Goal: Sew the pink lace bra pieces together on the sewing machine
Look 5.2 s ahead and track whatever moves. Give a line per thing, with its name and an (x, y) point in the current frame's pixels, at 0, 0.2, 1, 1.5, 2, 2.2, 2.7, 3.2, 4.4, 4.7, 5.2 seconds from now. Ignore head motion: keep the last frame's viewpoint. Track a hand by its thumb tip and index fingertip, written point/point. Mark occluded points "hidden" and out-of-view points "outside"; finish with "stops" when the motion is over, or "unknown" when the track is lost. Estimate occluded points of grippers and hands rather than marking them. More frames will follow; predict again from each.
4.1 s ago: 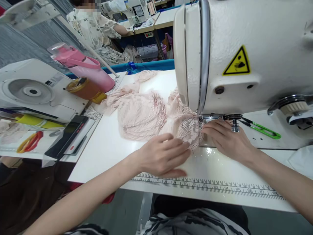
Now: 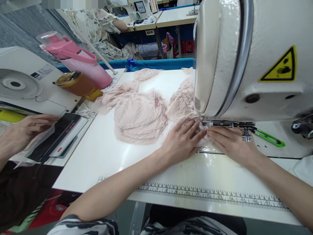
left hand: (201, 144)/(205, 130) (196, 145)/(206, 134) (194, 143)/(201, 131) (197, 145)/(200, 130) (198, 145)/(201, 130) (198, 143)/(202, 128) (196, 140)/(201, 136) (194, 137)/(197, 133) (197, 152)/(203, 133) (195, 150)/(204, 135) (194, 149)/(204, 134)
right hand: (215, 137)/(208, 135) (219, 136)/(207, 135) (211, 140)/(202, 140) (212, 138)/(206, 137) (215, 137)/(206, 135) (216, 137)/(205, 133) unknown

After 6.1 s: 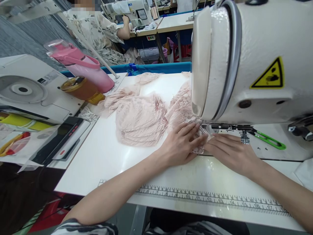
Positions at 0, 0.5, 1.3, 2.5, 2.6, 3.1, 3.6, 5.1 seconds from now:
pink lace bra piece: (185, 118) (183, 119) (183, 116) (182, 113) (181, 113) (181, 114) (182, 112) (181, 110)
left hand: (199, 150)/(207, 134) (194, 147)/(204, 138) (194, 141)/(200, 132) (198, 142)/(204, 132) (198, 141)/(204, 131) (195, 143)/(204, 134) (194, 141)/(201, 132) (197, 129)/(194, 119)
right hand: (215, 147)/(206, 148) (214, 148)/(204, 150) (210, 144)/(202, 145) (213, 138)/(203, 134) (212, 136)/(203, 132) (211, 141)/(207, 136) (206, 145)/(204, 138) unknown

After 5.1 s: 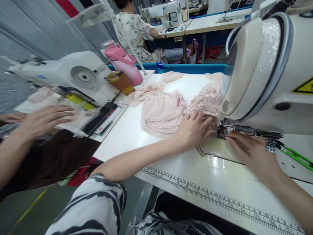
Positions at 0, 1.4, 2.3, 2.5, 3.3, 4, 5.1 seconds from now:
pink lace bra piece: (162, 114) (121, 96) (209, 163) (207, 160) (207, 153) (209, 144) (209, 139)
left hand: (215, 129)/(212, 119) (107, 74)/(115, 84) (219, 153)/(225, 138) (215, 150)/(223, 136) (215, 146)/(223, 134) (223, 163)/(221, 148) (213, 147)/(206, 155)

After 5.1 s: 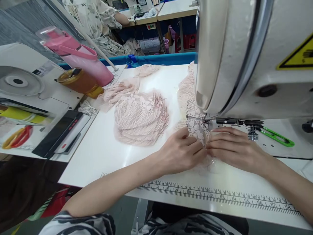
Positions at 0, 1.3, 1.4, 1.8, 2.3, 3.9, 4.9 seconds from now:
pink lace bra piece: (196, 136) (198, 132) (198, 132) (196, 125) (191, 127) (189, 121) (189, 122)
left hand: (200, 145)/(194, 155) (206, 154)/(208, 132) (208, 154)/(209, 132) (206, 148)/(210, 133) (195, 147)/(202, 136) (202, 142)/(207, 128) (193, 138)/(198, 138)
right hand: (219, 150)/(208, 153) (216, 143)/(210, 144) (217, 143)/(210, 143) (221, 139)/(212, 138) (215, 147)/(202, 148) (218, 136)/(209, 131) (210, 136)/(204, 134)

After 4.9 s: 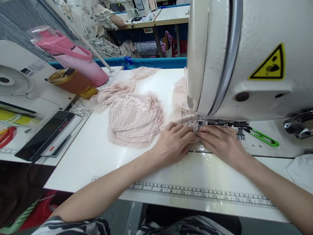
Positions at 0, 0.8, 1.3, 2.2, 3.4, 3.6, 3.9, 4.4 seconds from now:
left hand: (187, 139)/(192, 140) (189, 144)/(198, 132) (188, 143)/(196, 131) (195, 145)/(199, 130) (190, 141)/(198, 131) (191, 142)/(198, 132) (191, 142)/(197, 130) (194, 142)/(198, 129)
right hand: (204, 138)/(198, 135) (206, 141)/(198, 143) (205, 140)/(198, 143) (210, 136)/(204, 136) (205, 139)/(196, 141) (206, 139)/(197, 141) (206, 140)/(198, 142) (213, 137)/(201, 138)

